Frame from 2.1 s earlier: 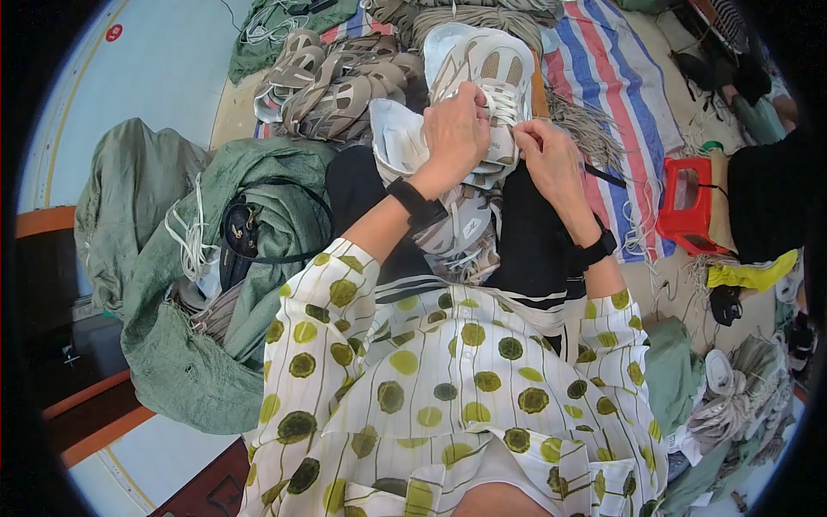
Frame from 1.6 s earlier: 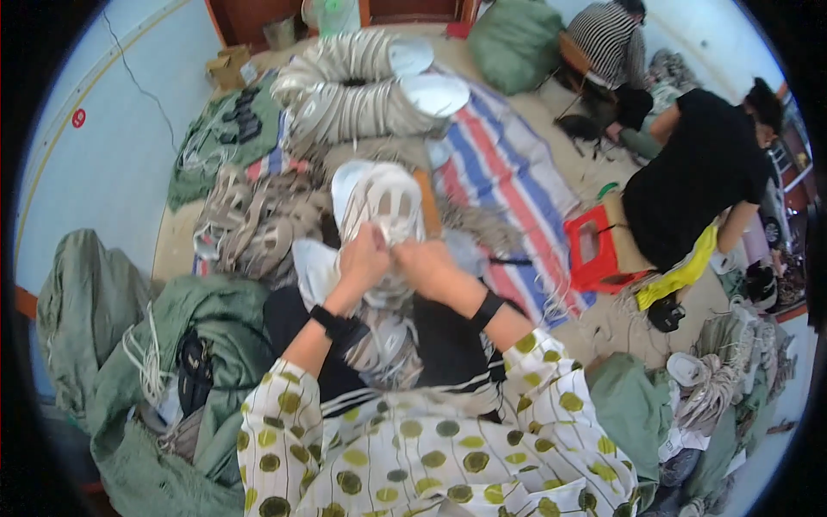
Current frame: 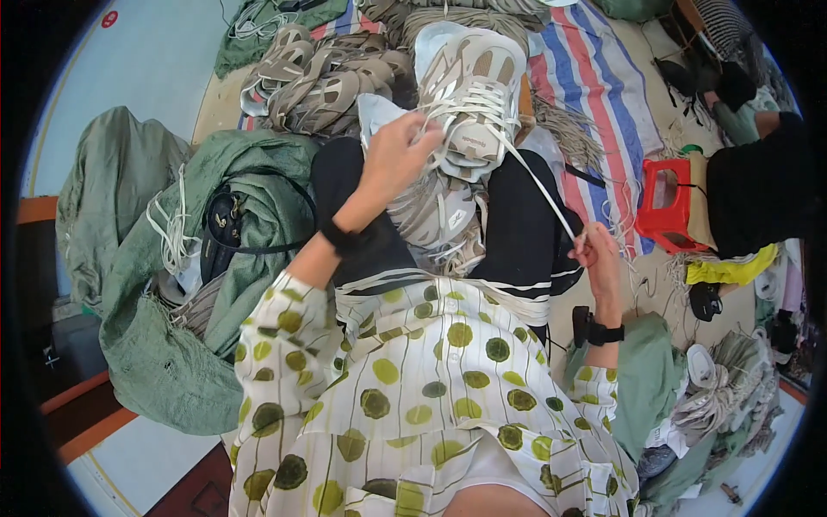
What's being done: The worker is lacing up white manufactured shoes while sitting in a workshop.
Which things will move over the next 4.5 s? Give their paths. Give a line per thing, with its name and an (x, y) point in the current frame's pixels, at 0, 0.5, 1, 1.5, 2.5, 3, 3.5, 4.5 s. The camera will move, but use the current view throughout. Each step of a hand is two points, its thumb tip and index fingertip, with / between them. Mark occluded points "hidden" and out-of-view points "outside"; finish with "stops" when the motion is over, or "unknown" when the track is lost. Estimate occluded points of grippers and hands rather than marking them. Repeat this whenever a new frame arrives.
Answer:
left hand: (435, 132)/(430, 132) (462, 104)/(460, 102) (461, 118)/(456, 116) (440, 149)/(456, 150) (262, 157)/(265, 140) (456, 119)/(458, 103) (472, 120)/(474, 106) (453, 121)/(453, 108)
right hand: (595, 224)/(588, 236) (563, 227)/(556, 239) (668, 300)/(670, 297) (527, 142)/(527, 138) (507, 141)/(519, 128) (501, 127)/(502, 121) (505, 139)/(504, 142) (492, 121)/(489, 114)

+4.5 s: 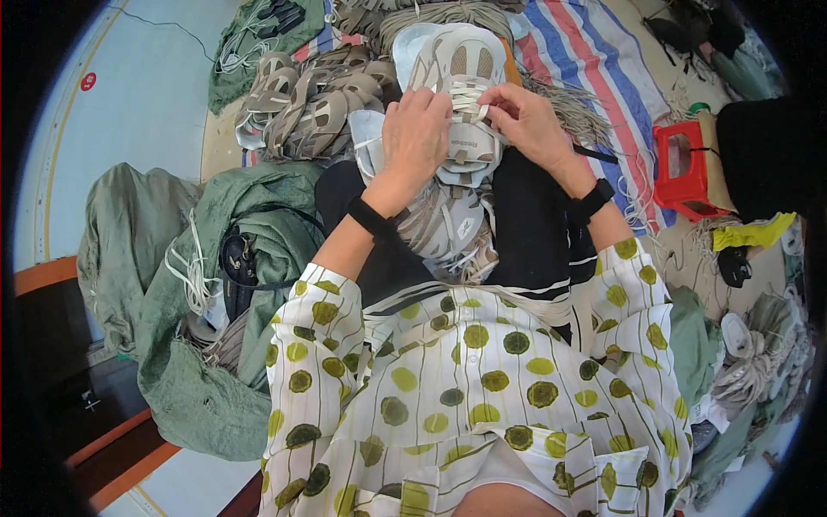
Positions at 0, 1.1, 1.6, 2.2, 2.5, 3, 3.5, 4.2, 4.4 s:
left hand: (448, 125)/(445, 112) (352, 127)/(356, 140) (400, 130)/(407, 125) (444, 120)/(438, 107) (426, 105)/(423, 104) (428, 121)/(434, 114) (437, 126)/(462, 112) (424, 123)/(428, 106) (300, 123)/(317, 115)
right hand: (488, 117)/(484, 111) (489, 122)/(501, 123) (530, 138)/(531, 131) (508, 132)/(515, 121) (513, 134)/(520, 128) (510, 140)/(512, 135) (482, 128)/(491, 124) (510, 136)/(518, 123) (603, 142)/(593, 135)

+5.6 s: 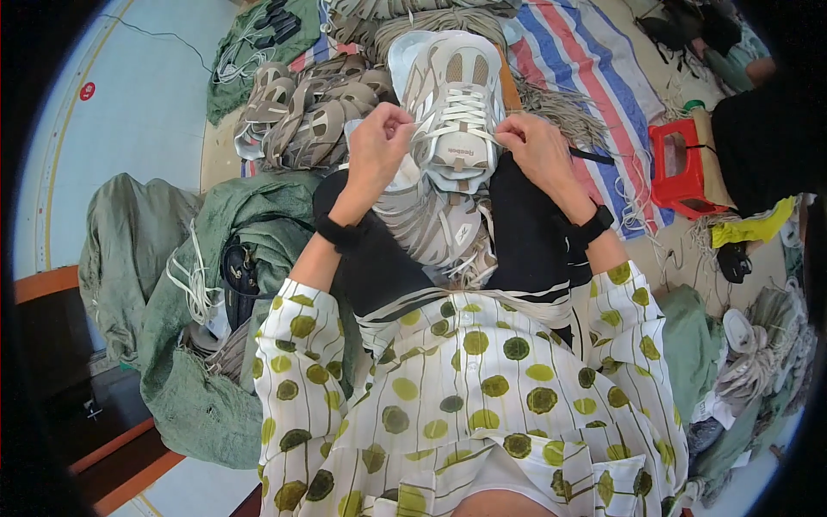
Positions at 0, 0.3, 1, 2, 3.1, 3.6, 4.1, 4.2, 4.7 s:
beige and white sneaker upper: (457, 107) (457, 105) (458, 103) (443, 97) (473, 97) (454, 105) stops
white shoelace: (463, 116) (462, 114) (464, 109) (445, 104) (479, 103) (461, 118) (467, 104) (468, 104) (465, 112)
left hand: (408, 124)/(408, 122) (423, 124)/(420, 121) (436, 135)/(428, 116) (422, 142)/(426, 131) (457, 132)/(451, 120) (424, 108)/(426, 99) (418, 112)/(423, 100) (433, 121)/(433, 107) (488, 196)/(483, 183)
right hand: (503, 135)/(503, 131) (497, 131)/(497, 131) (503, 140)/(507, 128) (478, 143)/(476, 134) (490, 213)/(478, 215) (456, 218)/(448, 222) (654, 254)/(648, 252) (679, 266)/(673, 261) (518, 137)/(516, 125)

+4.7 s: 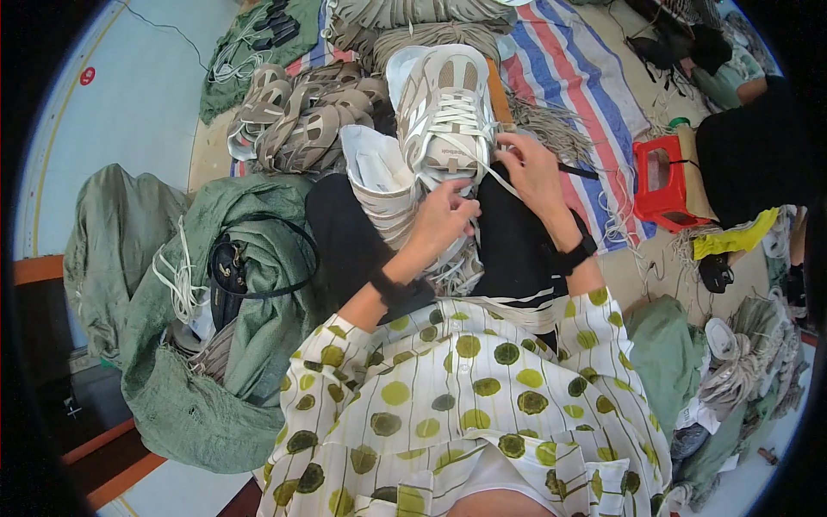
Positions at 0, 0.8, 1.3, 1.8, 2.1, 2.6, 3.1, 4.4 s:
left hand: (475, 206)/(471, 193) (218, 219)/(218, 218) (441, 135)/(434, 127) (329, 84)/(349, 73) (191, 166)/(192, 153) (190, 121)/(193, 109) (399, 138)/(398, 139) (417, 145)/(417, 128)
right hand: (506, 150)/(504, 138) (489, 151)/(495, 149) (472, 245)/(472, 242) (583, 225)/(575, 204) (673, 201)/(671, 174) (686, 145)/(680, 138) (508, 150)/(507, 153) (492, 146)/(498, 139)

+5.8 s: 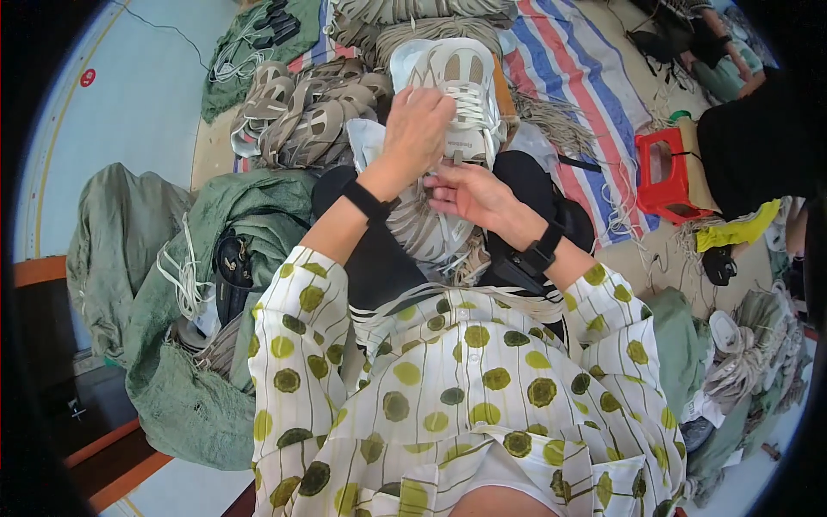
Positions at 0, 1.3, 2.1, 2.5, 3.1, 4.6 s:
beige and white sneaker upper: (459, 106) (454, 105) (455, 96) (444, 114) (450, 107) (450, 106)
white shoelace: (467, 110) (460, 113) (462, 103) (447, 122) (457, 116) (455, 115)
left hand: (440, 120)/(447, 112) (496, 180)/(499, 180) (455, 195)/(447, 180) (461, 162)/(461, 149) (375, 201)/(375, 197) (345, 121)/(353, 118)
right hand: (442, 167)/(432, 167) (497, 129)/(497, 123) (523, 110)/(522, 107) (503, 141)/(503, 138) (497, 153)/(500, 158) (575, 112)/(566, 110)

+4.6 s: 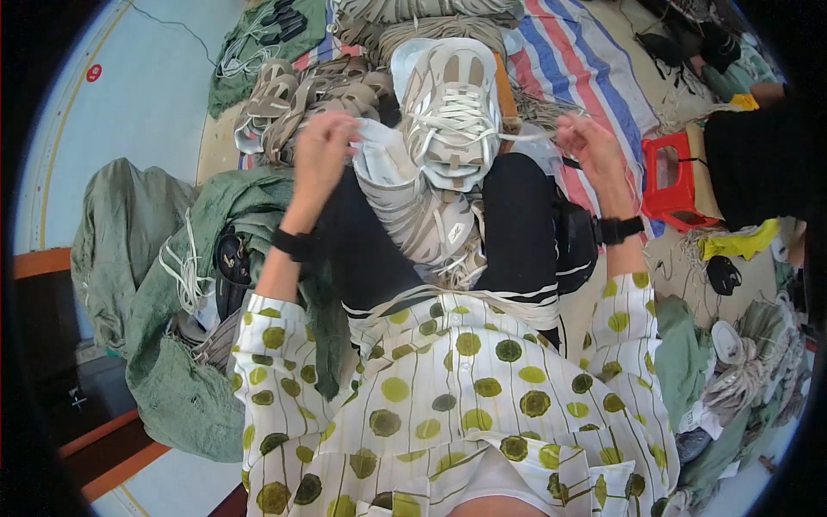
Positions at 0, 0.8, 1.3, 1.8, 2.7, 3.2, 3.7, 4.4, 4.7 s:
beige and white sneaker upper: (454, 109) (461, 106) (455, 107) (458, 111) (457, 113) (462, 109) (463, 111) (443, 107) (390, 140)
white shoelace: (459, 118) (469, 114) (462, 115) (455, 123) (463, 122) (466, 116) (469, 120) (431, 105) (354, 152)
nested stack of laced sneaker uppers: (419, 215) (419, 215) (419, 215) (419, 215) (419, 215) (419, 215) (429, 216) (402, 215) (404, 227)
left hand: (347, 122)/(356, 119) (426, 135)/(428, 130) (430, 147)/(419, 128) (413, 152)/(422, 142) (412, 196)/(408, 183) (437, 131)/(424, 108) (419, 174)/(404, 165) (427, 202)/(415, 202) (485, 199)/(481, 198)
right hand: (582, 118)/(573, 116) (503, 148)/(510, 146) (492, 155)/(506, 143) (489, 167)/(481, 150) (504, 183)/(502, 180) (495, 142)/(501, 126) (519, 124)/(524, 105) (475, 81)/(472, 84) (412, 78)/(416, 72)

